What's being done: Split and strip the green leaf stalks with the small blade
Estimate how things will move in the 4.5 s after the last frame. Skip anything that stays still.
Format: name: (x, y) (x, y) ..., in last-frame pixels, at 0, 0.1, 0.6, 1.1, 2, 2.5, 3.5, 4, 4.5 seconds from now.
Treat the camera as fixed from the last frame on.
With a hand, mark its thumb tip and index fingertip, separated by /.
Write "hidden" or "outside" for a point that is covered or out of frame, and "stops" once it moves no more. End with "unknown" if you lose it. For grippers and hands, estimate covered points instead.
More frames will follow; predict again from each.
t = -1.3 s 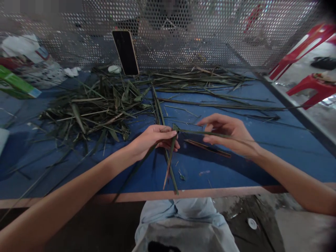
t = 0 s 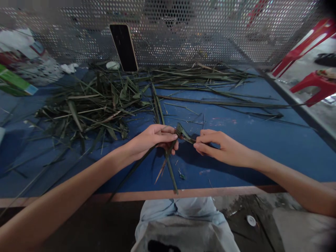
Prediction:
knotted green leaf with stalks: (180, 132) (181, 132) (187, 139) (188, 143) (194, 138) (196, 137) (195, 137) (196, 137) (206, 115)
left hand: (181, 137)/(176, 141) (183, 138)/(177, 143) (189, 146)/(187, 151) (190, 149)/(189, 157) (153, 138)/(154, 142) (119, 146)/(118, 148) unknown
right hand: (196, 147)/(203, 158) (195, 145)/(202, 156) (193, 146)/(199, 155) (194, 141)/(189, 138) (196, 140)/(194, 147) (196, 138)/(195, 145) (194, 138)/(194, 145) (197, 135)/(196, 143) (210, 111)/(204, 114)

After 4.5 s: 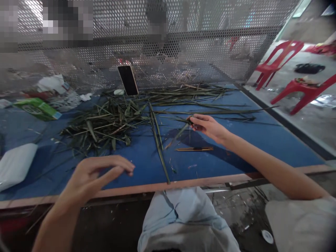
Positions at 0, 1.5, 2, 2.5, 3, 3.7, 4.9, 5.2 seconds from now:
knotted green leaf with stalks: (189, 122) (176, 139) (177, 142) (176, 143) (171, 153) (160, 154) (160, 168) (160, 168)
right hand: (191, 120)/(188, 122) (189, 119)/(189, 128) (187, 122)/(190, 129) (187, 121)/(190, 129) (192, 114)/(188, 121) (187, 124)/(184, 128) (186, 128)/(182, 130) (187, 136)/(176, 128)

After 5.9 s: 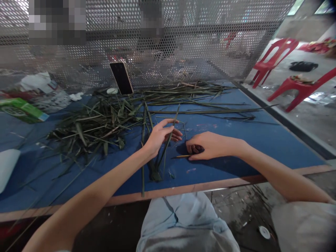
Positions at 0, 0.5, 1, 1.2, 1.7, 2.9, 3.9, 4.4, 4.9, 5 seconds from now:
knotted green leaf with stalks: (156, 170) (156, 168) (157, 170) (158, 170) (156, 171) (146, 163) (153, 162) (154, 162) stops
small yellow utility knife: (191, 155) (190, 127) (188, 127) (189, 127) (189, 129) (207, 106) (193, 125) (195, 123) (199, 124) (200, 124)
left hand: (176, 126)/(178, 123) (172, 125)/(171, 122) (174, 125)/(175, 122) (175, 126)/(176, 123) (175, 123)/(173, 126) (179, 129)/(177, 136) (175, 123)/(177, 131) (170, 120)/(175, 120) (152, 108)/(155, 108) (149, 117)/(151, 116)
right hand: (191, 161)/(194, 156) (194, 130)/(189, 135) (189, 127)/(185, 129) (188, 128)/(185, 130) (188, 131)/(186, 129) (204, 111)/(204, 113) (191, 126)/(193, 126) (194, 124)/(196, 124) (196, 121)/(195, 118) (196, 120)/(194, 117)

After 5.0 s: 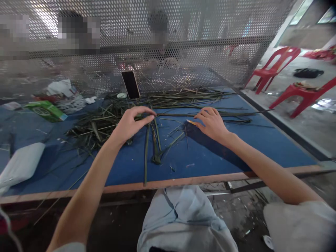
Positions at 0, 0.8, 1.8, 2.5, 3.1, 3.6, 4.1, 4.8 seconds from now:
knotted green leaf with stalks: (157, 158) (149, 154) (178, 159) (175, 141) (113, 121) (114, 124) hidden hidden
left hand: (155, 117)/(156, 116) (157, 153)/(157, 152) (177, 155)/(167, 154) (171, 133)/(168, 132) (124, 123)/(116, 112) (125, 127)/(118, 113) (133, 129)/(126, 113) (160, 134)/(158, 129)
right hand: (196, 121)/(194, 119) (199, 172)/(192, 169) (186, 159)/(180, 150) (184, 147)/(180, 140) (141, 98)/(134, 90) (139, 96)/(129, 89) (166, 112)/(160, 102) (187, 130)/(193, 132)

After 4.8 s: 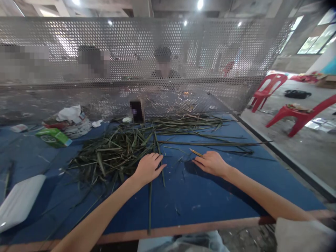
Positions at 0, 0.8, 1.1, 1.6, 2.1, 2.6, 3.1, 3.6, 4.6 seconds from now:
long green leaf stalk: hidden hidden hidden hidden hidden hidden hidden (190, 130) (186, 138)
left hand: (166, 164)/(165, 157) (170, 167)/(169, 157) (164, 163)/(170, 152) (160, 166)/(168, 162) (163, 165)/(171, 158) (166, 178)/(169, 177) (169, 176)/(164, 183) stops
right hand: (194, 161)/(199, 162) (206, 144)/(205, 144) (208, 143)/(203, 141) (199, 157)/(195, 155) (203, 148)/(195, 144) (191, 130)/(189, 130) (189, 130)/(188, 130) (192, 130)/(189, 130) (186, 135)/(188, 139)

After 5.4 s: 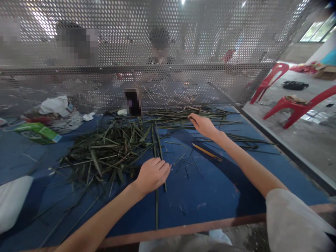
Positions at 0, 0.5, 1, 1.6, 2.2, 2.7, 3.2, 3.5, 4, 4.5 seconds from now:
long dark green leaf blade: hidden hidden hidden (187, 117) (210, 99) (200, 149) (190, 166) (190, 170) (195, 179) (197, 177)
left hand: (170, 166)/(164, 171) (168, 164)/(170, 160) (169, 165)/(171, 162) (169, 165)/(171, 162) (169, 167)/(173, 163) (173, 164)/(175, 156) (168, 154)/(169, 159) (171, 158)/(172, 162) (173, 160)/(174, 164) (168, 156)/(169, 157)
right hand: (191, 120)/(188, 119) (193, 128)/(192, 127) (195, 124)/(191, 124) (181, 117)/(179, 116) (186, 104)/(185, 102) (186, 147)/(186, 156) (180, 163)/(183, 169) (180, 165)/(183, 172) (180, 166)/(183, 172) (180, 166)/(183, 175)

